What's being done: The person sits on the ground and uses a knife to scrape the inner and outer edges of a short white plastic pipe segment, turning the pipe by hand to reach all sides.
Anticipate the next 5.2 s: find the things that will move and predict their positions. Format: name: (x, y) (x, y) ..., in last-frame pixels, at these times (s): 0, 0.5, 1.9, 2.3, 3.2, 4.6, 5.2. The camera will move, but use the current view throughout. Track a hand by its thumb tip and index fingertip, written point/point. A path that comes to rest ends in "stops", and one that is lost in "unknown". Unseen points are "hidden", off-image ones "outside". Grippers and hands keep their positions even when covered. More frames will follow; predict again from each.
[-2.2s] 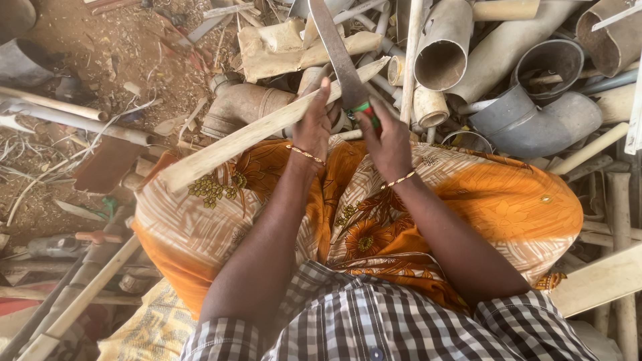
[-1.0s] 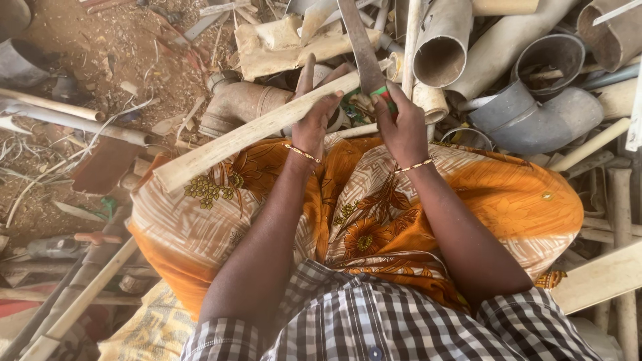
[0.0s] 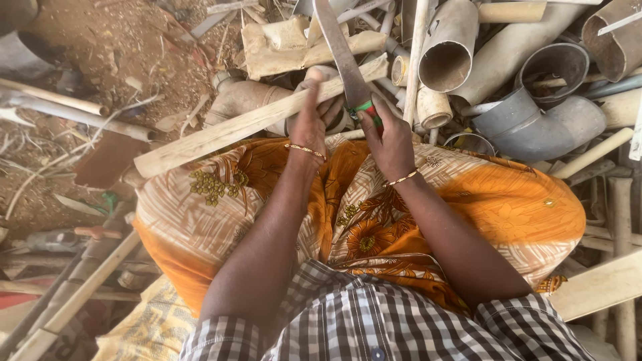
white plastic pipe segment: (261, 117) (269, 123) (275, 126) (278, 126) (279, 118) (235, 117) (236, 132)
knife with green and red handle: (349, 72) (387, 62) (383, 62) (384, 62) (341, 74) (400, 70) (385, 60)
left hand: (315, 81)/(321, 81) (321, 82)/(327, 81) (333, 87)/(337, 78) (341, 91)/(342, 73) (326, 80)/(340, 79) (352, 92)/(357, 87) (352, 92)/(349, 74)
right hand: (365, 119)/(372, 98) (387, 96)/(389, 92) (384, 93)/(387, 80) (385, 99)/(391, 81) (360, 119)/(362, 101) (388, 98)/(386, 101) (384, 103)/(392, 84)

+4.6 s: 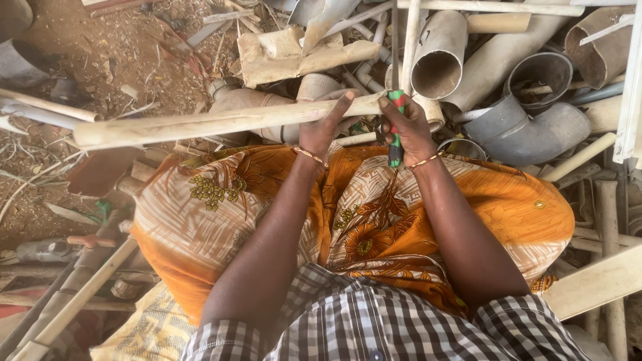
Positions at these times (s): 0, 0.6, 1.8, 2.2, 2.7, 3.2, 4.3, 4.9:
white plastic pipe segment: (233, 120) (234, 135) (215, 138) (211, 142) (212, 145) (216, 140) (220, 125) (225, 117)
knife with green and red handle: (395, 75) (380, 65) (374, 67) (365, 73) (364, 73) (374, 70) stops
left hand: (349, 97)/(354, 92) (349, 97)/(345, 79) (348, 102)/(347, 86) (349, 103)/(346, 87) (348, 104)/(345, 88) (347, 102)/(345, 86) (345, 102)/(345, 91) (344, 101)/(345, 94)
right hand: (383, 102)/(382, 105) (380, 107)/(388, 89) (375, 103)/(376, 97) (370, 108)/(371, 103) (368, 107)/(371, 102) (375, 106)/(383, 96) (379, 102)/(384, 94) (383, 106)/(383, 102)

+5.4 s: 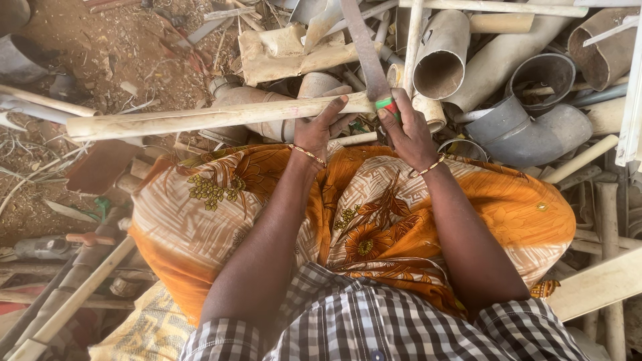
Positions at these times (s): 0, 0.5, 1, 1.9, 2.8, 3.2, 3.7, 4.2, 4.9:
white plastic pipe segment: (223, 116) (220, 118) (217, 117) (211, 123) (219, 141) (218, 136) (227, 106) (227, 105) (215, 136)
knife with green and red handle: (372, 70) (377, 68) (370, 70) (363, 74) (386, 70) (380, 69) (374, 73) (370, 75) (366, 80)
left hand: (343, 99)/(345, 93) (345, 101)/(346, 92) (345, 101)/(345, 93) (348, 102)/(348, 91) (350, 102)/(347, 88) (349, 103)/(348, 90) (341, 99)/(330, 96) (341, 100)/(334, 96) (341, 98)/(339, 91)

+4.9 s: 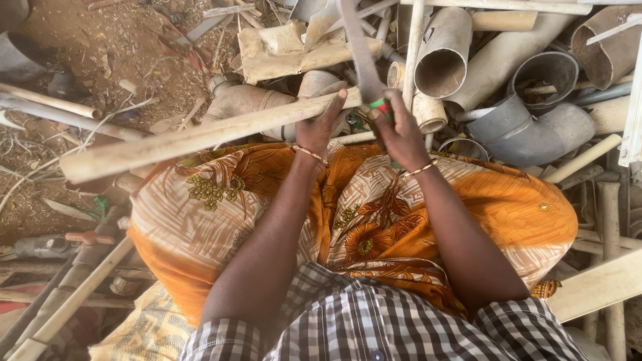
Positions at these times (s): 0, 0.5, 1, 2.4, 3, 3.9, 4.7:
white plastic pipe segment: (215, 133) (225, 152) (227, 151) (228, 152) (245, 166) (210, 98) (244, 147)
left hand: (341, 95)/(340, 87) (337, 93)/(338, 85) (337, 93)/(339, 84) (357, 106)/(349, 79) (360, 114)/(338, 68) (343, 95)/(338, 112) (353, 105)/(344, 86)

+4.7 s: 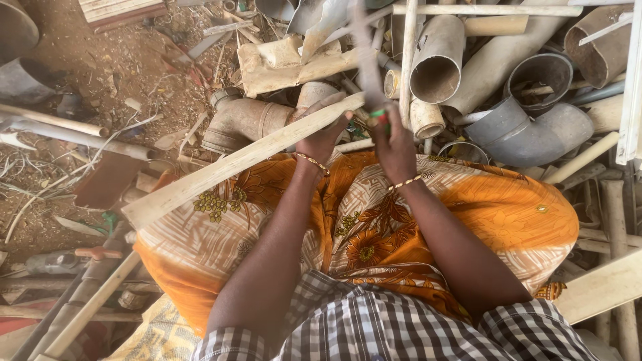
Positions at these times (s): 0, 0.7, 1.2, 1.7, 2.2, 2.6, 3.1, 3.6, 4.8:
white plastic pipe segment: (247, 156) (242, 151) (253, 158) (254, 158) (259, 164) (256, 162) (250, 153) (245, 149) (255, 154)
left hand: (351, 115)/(342, 96) (350, 112)/(341, 99) (351, 116)/(346, 100) (351, 117)/(347, 101) (355, 121)/(353, 105) (354, 120)/(351, 104) (355, 121)/(350, 101) stops
right hand: (375, 117)/(376, 113) (375, 116)/(379, 106) (377, 113)/(381, 106) (377, 111)/(380, 105) (375, 111)/(373, 113) (375, 114)/(376, 112) (373, 115)/(374, 109) (370, 121)/(372, 118) (381, 113)/(389, 109)

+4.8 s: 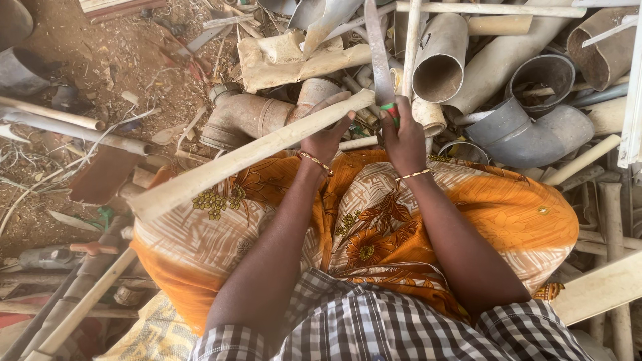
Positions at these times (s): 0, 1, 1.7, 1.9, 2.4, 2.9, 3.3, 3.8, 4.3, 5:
white plastic pipe segment: (255, 152) (252, 151) (258, 159) (265, 166) (253, 160) (254, 135) (254, 139) (255, 140) (255, 145) (262, 143)
knife with green and red handle: (382, 78) (378, 76) (382, 74) (379, 78) (371, 82) (367, 87) (376, 91) (362, 97) (359, 94) (370, 93)
left hand: (354, 114)/(347, 96) (354, 114)/(346, 97) (359, 118)/(357, 98) (358, 120)/(359, 104) (352, 118)/(351, 106) (316, 94)/(338, 91) (315, 97)/(336, 93) (320, 97)/(336, 95) (336, 101)/(342, 97) (337, 105)/(336, 100)
right hand: (382, 110)/(390, 106) (378, 109)/(378, 111) (386, 113)/(393, 101) (381, 113)/(386, 104) (376, 114)/(380, 107) (372, 120)/(372, 117) (375, 116)/(373, 111) (364, 124)/(366, 110) (362, 128)/(364, 118) (374, 121)/(370, 118)

